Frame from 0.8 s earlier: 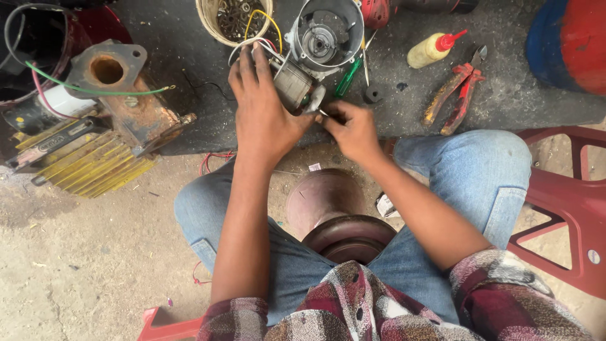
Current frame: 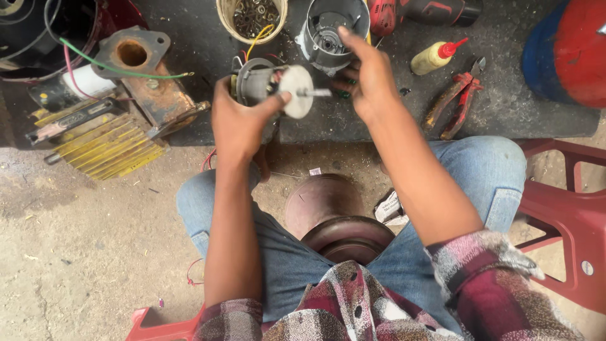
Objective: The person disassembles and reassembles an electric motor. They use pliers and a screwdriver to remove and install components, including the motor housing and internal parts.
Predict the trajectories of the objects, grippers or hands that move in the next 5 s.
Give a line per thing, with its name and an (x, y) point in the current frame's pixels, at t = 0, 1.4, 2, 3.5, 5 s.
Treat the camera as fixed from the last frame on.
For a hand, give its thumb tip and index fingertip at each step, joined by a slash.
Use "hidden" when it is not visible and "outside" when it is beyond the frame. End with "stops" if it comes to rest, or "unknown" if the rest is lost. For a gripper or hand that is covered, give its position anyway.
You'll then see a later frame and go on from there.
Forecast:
electric motor with shaft and wires: (270, 87) (276, 100) (276, 104) stops
gray metal motor housing: (334, 32) (284, 65) (281, 76) stops
left hand: (286, 99)/(241, 77) (269, 95)/(267, 83) (271, 103)/(266, 84) (273, 110)/(269, 98) (266, 105)/(268, 94)
right hand: (347, 39)/(341, 41) (281, 117)/(301, 95) (279, 121)/(302, 104) (270, 122)/(309, 72) (262, 96)/(285, 42)

